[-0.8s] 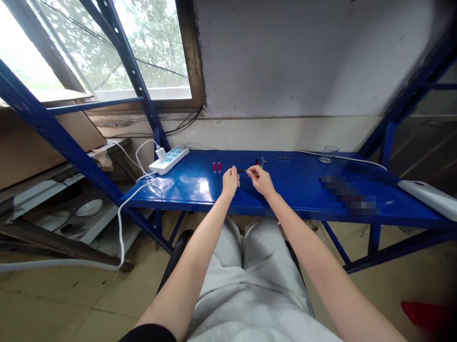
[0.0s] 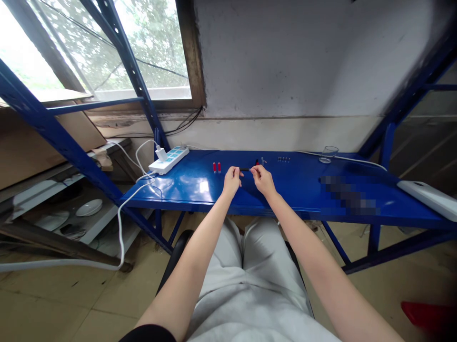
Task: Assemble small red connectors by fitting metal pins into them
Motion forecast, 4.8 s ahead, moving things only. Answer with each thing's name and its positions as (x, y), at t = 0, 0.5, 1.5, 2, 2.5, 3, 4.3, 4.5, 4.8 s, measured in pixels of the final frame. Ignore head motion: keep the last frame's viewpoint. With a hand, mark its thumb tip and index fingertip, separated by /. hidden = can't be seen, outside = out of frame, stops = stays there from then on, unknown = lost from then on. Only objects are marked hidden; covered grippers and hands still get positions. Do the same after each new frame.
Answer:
small black connector: (244, 170) (243, 170) (247, 174) (251, 175) (261, 168) (258, 168) (256, 163) stops
right hand: (252, 170)/(251, 172) (250, 172)/(249, 170) (245, 176)/(246, 176) (246, 176)/(246, 176) (260, 171)/(262, 171) (256, 171)/(259, 171) (260, 173)/(262, 172) (260, 173)/(263, 172) (262, 165)/(262, 169)

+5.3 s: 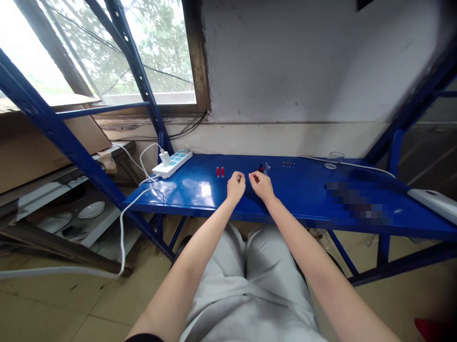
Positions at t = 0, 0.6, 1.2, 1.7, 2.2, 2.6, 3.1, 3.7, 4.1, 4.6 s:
small red connector: (222, 171) (221, 169) (239, 173) (244, 174) (244, 175) (244, 174) (237, 172) (241, 177) (246, 180) (251, 179)
left hand: (243, 177)/(244, 176) (230, 174)/(222, 165) (236, 170)/(239, 170) (241, 171)/(243, 171) (241, 173)/(243, 172) (240, 172)/(241, 171) (232, 171)/(234, 170) (236, 171)/(243, 175) (240, 173)/(245, 176) (241, 174)/(243, 175)
right hand: (251, 174)/(249, 180) (248, 176)/(249, 183) (249, 176)/(250, 182) (251, 174)/(251, 181) (250, 175)/(251, 179) (250, 176)/(248, 173) (251, 175)/(249, 174) (246, 180)/(244, 180) (245, 183)/(243, 182) (248, 181)/(248, 180)

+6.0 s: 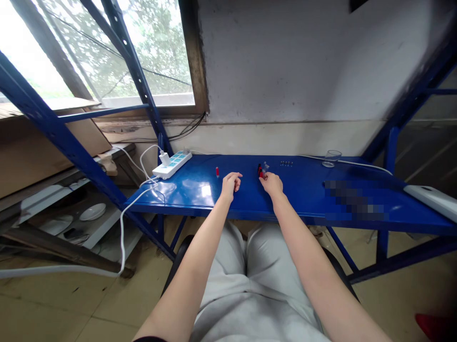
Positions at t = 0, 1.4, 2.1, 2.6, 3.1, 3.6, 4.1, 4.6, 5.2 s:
small red connector: (218, 172) (218, 172) (218, 172) (218, 172) (218, 172) hidden hidden (234, 176) (241, 177)
left hand: (239, 174)/(241, 176) (239, 174)/(242, 177) (239, 174)/(242, 177) (239, 174)/(242, 177) (240, 175)/(241, 177) (224, 164)/(222, 160) (218, 172)/(220, 170) (230, 170)/(233, 174) (239, 173)/(238, 176)
right hand: (261, 178)/(262, 179) (264, 178)/(266, 180) (264, 178)/(266, 180) (265, 178)/(268, 177) (269, 171)/(270, 168) (257, 176)/(255, 174) (255, 177)/(254, 176) (244, 180)/(242, 177) (246, 178)/(246, 182)

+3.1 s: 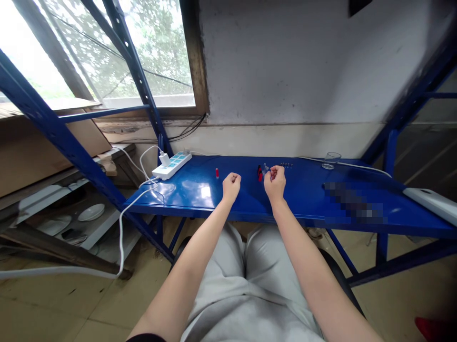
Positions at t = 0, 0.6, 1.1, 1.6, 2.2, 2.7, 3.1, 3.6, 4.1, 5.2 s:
small red connector: (217, 173) hidden hidden (233, 178) (240, 179) (239, 179) (232, 176) (238, 181) (242, 183) (261, 181)
small silvery pin: hidden hidden hidden hidden hidden hidden (242, 175) (243, 180) hidden (266, 181)
left hand: (239, 177)/(240, 179) (224, 165)/(222, 161) (218, 173)/(219, 171) (230, 171)/(233, 176) (239, 175)/(237, 178) (236, 174)/(235, 177) (230, 172)/(229, 176) (242, 179)/(239, 180) (241, 178)/(239, 180) (233, 175)/(233, 180)
right hand: (269, 173)/(270, 170) (256, 177)/(255, 176) (255, 178)/(253, 177) (243, 181)/(242, 179) (246, 179)/(245, 183) (244, 181)/(241, 179) (247, 179)/(245, 178) (241, 185)/(241, 185) (241, 185)/(242, 186) (260, 182)/(262, 185)

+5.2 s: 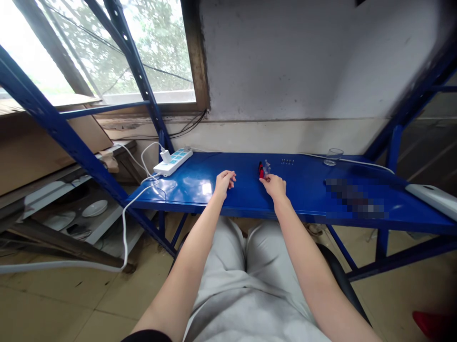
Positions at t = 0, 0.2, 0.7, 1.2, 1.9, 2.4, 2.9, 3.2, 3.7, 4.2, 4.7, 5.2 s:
small red connector: (263, 177) (262, 177) (262, 177) (262, 177) (262, 176) (255, 175) (259, 176) (257, 175) (256, 175) (256, 178) (251, 174) (246, 172)
left hand: (235, 171)/(235, 176) (235, 171)/(235, 176) (235, 172)/(235, 176) (255, 182)/(260, 170) (261, 178)/(263, 174) (255, 177)/(255, 174) (255, 176)/(255, 174) (252, 174)/(252, 173) (252, 174)/(252, 171) (255, 175)/(256, 174) (254, 177)/(253, 179) (252, 176)/(251, 177)
right hand: (261, 178)/(264, 181) (263, 178)/(266, 182) (263, 180)/(269, 181) (264, 180)/(270, 181) (267, 180)/(270, 181) (267, 181)/(268, 182) (263, 182)/(263, 183) (263, 182)/(263, 183) (262, 182)/(262, 184) (258, 180)/(258, 182) (255, 179)/(255, 181) (255, 180)/(251, 174)

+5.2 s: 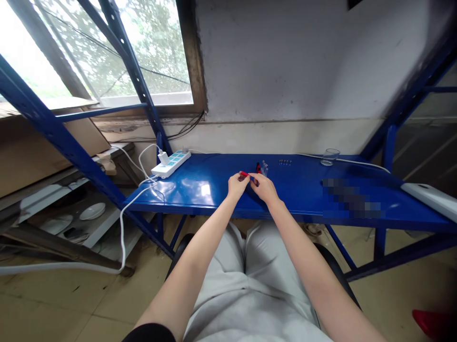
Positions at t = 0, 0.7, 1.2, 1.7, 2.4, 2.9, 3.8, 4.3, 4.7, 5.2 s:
small red connector: (243, 174) (214, 172) stops
left hand: (249, 177)/(248, 179) (216, 178)/(215, 178) (216, 177)/(214, 178) (224, 174)/(222, 179) (255, 183)/(258, 169) (257, 176)/(256, 174) (249, 174)/(247, 176) stops
right hand: (252, 181)/(248, 175) (252, 181)/(249, 177) (253, 181)/(249, 178) (274, 165)/(273, 168) (273, 177)/(271, 176) (270, 179)/(268, 178) (264, 178)/(266, 179) (264, 178)/(266, 179) (264, 178)/(265, 179) (260, 179)/(260, 181)

